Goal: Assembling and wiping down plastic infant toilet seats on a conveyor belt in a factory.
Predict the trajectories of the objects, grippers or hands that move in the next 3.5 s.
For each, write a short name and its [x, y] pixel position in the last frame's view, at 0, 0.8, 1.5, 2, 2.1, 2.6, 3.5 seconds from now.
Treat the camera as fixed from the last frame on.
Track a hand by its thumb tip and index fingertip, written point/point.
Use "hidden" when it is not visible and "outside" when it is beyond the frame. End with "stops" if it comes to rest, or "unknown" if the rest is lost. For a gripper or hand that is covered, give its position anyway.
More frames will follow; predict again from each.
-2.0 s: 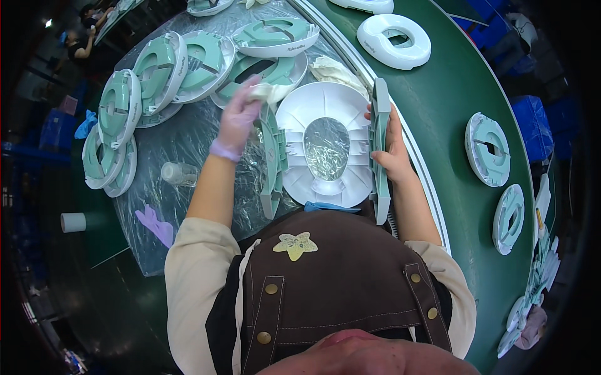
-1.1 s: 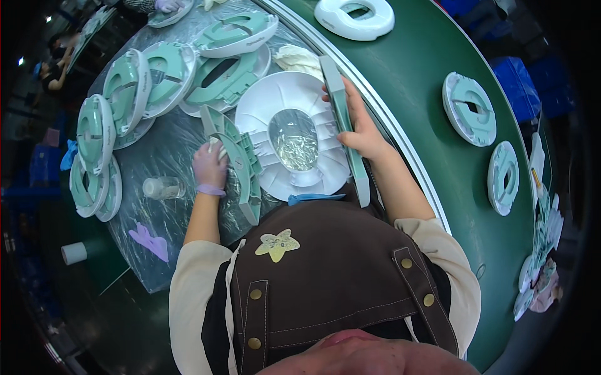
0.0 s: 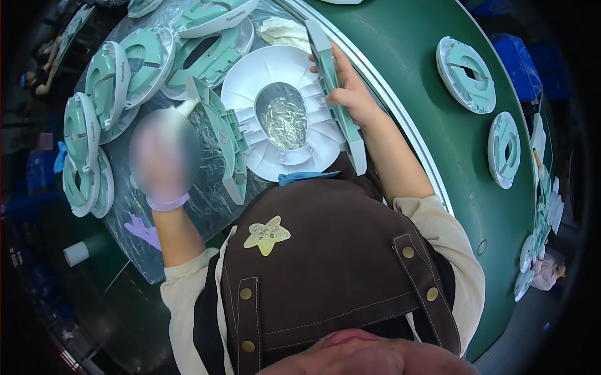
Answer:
white and mint toilet seat: [281, 114] [296, 104] [285, 87] [309, 119] stops
white wiping cloth: [185, 110] [175, 168] stops
left hand: [176, 135]/[164, 115] [232, 156]/[214, 146] [222, 126]/[209, 93] [256, 100]/[252, 87] [262, 93]/[258, 80] [272, 61]/[266, 74] [307, 85]/[289, 57]
right hand: [331, 101]/[322, 43] [376, 128]/[368, 104] [378, 111]/[375, 54] [344, 55]/[341, 58] [323, 67]/[336, 63] [315, 85]/[327, 63] [331, 81]/[330, 60]

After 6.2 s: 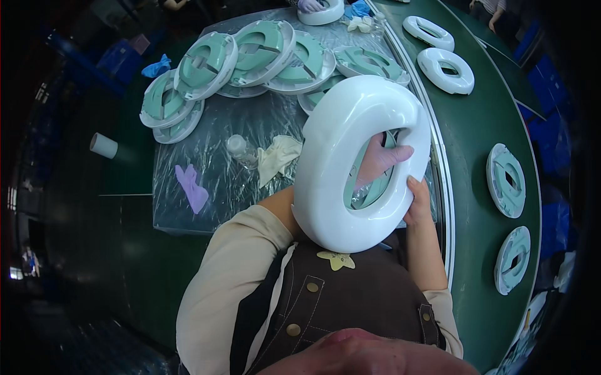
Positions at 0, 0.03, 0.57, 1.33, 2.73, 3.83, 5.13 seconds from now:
white and mint toilet seat: [362, 163] [361, 164] [407, 154] [404, 172] [424, 195] [460, 111] [471, 103]
white wiping cloth: [279, 157] [279, 157] [287, 152] [410, 227] [288, 150] stops
white and mint toilet seat: [506, 180] [506, 180] [506, 180] [506, 180] [506, 180] [506, 180] [435, 170]
left hand: [409, 148]/[401, 124] [409, 151]/[402, 125] [290, 162]/[290, 149] [384, 230]/[402, 229] [373, 232]/[384, 193] [353, 224]/[366, 212] [381, 191]/[384, 178]
right hand: [411, 176]/[400, 157] [411, 177]/[399, 158] [423, 186]/[437, 169] [404, 212]/[424, 190] [416, 189]/[434, 172] [462, 120]/[474, 134] [404, 230]/[398, 215]

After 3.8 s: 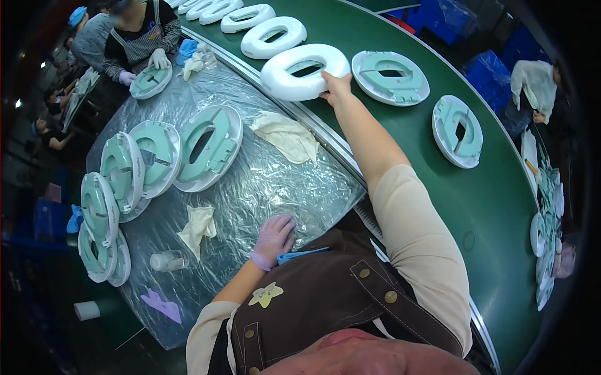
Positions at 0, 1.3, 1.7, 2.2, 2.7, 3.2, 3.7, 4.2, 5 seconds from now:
white and mint toilet seat: [305, 71] [293, 65] stops
white and mint toilet seat: [390, 77] [306, 155] [238, 129] [217, 107] stops
white and mint toilet seat: [457, 130] [457, 130] [455, 124] [437, 127] [287, 187] [282, 213] [282, 212] [280, 212] [275, 218]
left hand: [293, 238]/[294, 222] [283, 204]/[281, 188] [226, 167]/[229, 157] [208, 142]/[201, 138] [266, 194]/[266, 180] [262, 212]/[241, 198] [291, 202]/[271, 173] [284, 206]/[264, 174] [240, 214]/[225, 188]
right hand: [320, 73]/[343, 72] [335, 213]/[323, 202] [448, 139]/[438, 137] [428, 163]/[419, 153] [329, 239]/[322, 233] unknown

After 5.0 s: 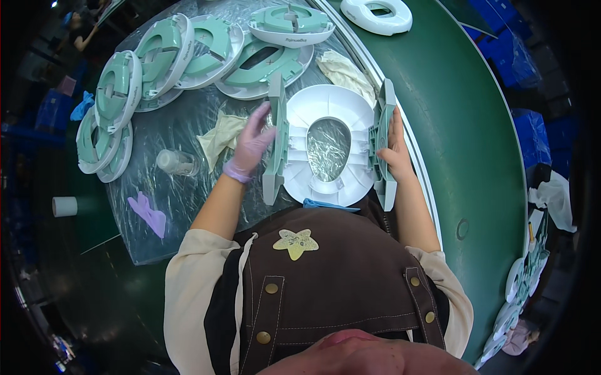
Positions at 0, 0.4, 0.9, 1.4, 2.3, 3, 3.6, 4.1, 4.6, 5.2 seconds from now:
white wiping cloth: [220, 137] [225, 119] [255, 92] [321, 104] [210, 145] stops
white and mint toilet seat: [329, 146] [323, 142] [335, 148] [340, 147] [325, 148] [348, 142] [355, 124] [334, 146] [332, 141] [331, 142]
left hand: [277, 135]/[268, 103] [224, 120]/[221, 111] [251, 80]/[254, 76] [307, 101]/[319, 89] [227, 138]/[214, 109] [274, 162]/[271, 152] [264, 151]/[260, 119] [282, 115]/[280, 97] [283, 115]/[281, 96] [297, 93]/[292, 95]
right hand: [380, 155]/[394, 105] [370, 159]/[384, 100] [366, 156]/[376, 100] [364, 149]/[373, 93] [364, 144]/[373, 95] [395, 166]/[398, 147] [398, 176]/[417, 136] [383, 96]/[371, 103] [376, 91]/[365, 101] [360, 104]/[362, 106]

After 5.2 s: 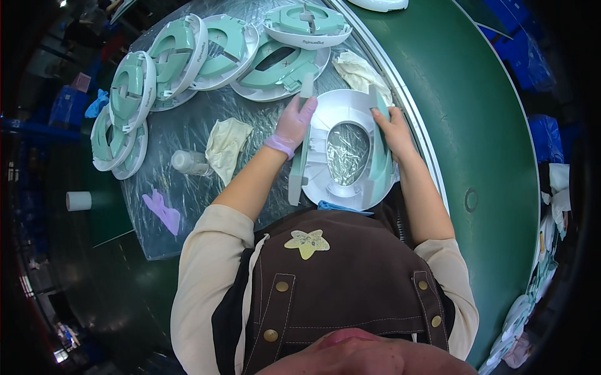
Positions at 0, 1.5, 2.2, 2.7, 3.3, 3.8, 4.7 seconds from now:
white and mint toilet seat: [346, 150] [349, 140] [376, 125] [388, 151] [345, 133] [321, 140] [364, 137]
left hand: [313, 98]/[309, 98] [296, 145]/[306, 124] [324, 154]/[314, 116] [325, 135]/[347, 128] [311, 123]/[311, 108] [374, 129]/[361, 93] [315, 159]/[336, 110]
right hand: [376, 109]/[378, 111] [400, 142]/[388, 137] [456, 131]/[442, 131] [342, 133]/[351, 102] [411, 117]/[389, 111] [370, 132]/[367, 114] [396, 134]/[412, 92]

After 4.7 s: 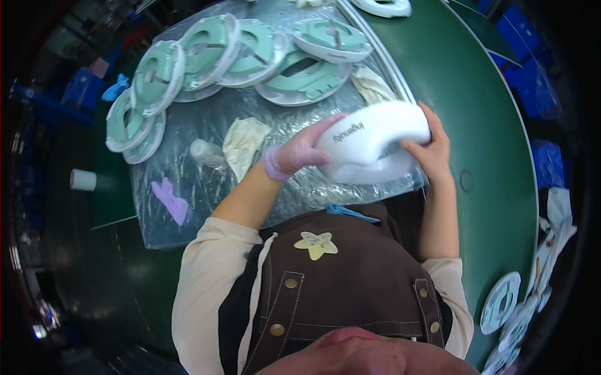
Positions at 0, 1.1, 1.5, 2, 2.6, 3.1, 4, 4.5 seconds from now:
white and mint toilet seat: [373, 142] [400, 123] [456, 123] stops
white and mint toilet seat: [500, 302] [500, 302] [500, 302] [500, 302] [500, 290] [463, 150] [348, 153] [348, 156]
left hand: [331, 153]/[351, 114] [368, 195]/[372, 151] [329, 177]/[338, 154] [331, 195]/[341, 184] [334, 195]/[343, 186] [346, 168]/[346, 143] [341, 153]/[340, 114] [299, 138]/[297, 113]
right hand: [402, 142]/[419, 104] [423, 159]/[418, 151] [465, 166]/[473, 168] [498, 293]/[491, 288] [491, 292]/[489, 287] [448, 202]/[452, 187] [359, 158]/[374, 121] [395, 168]/[408, 126]

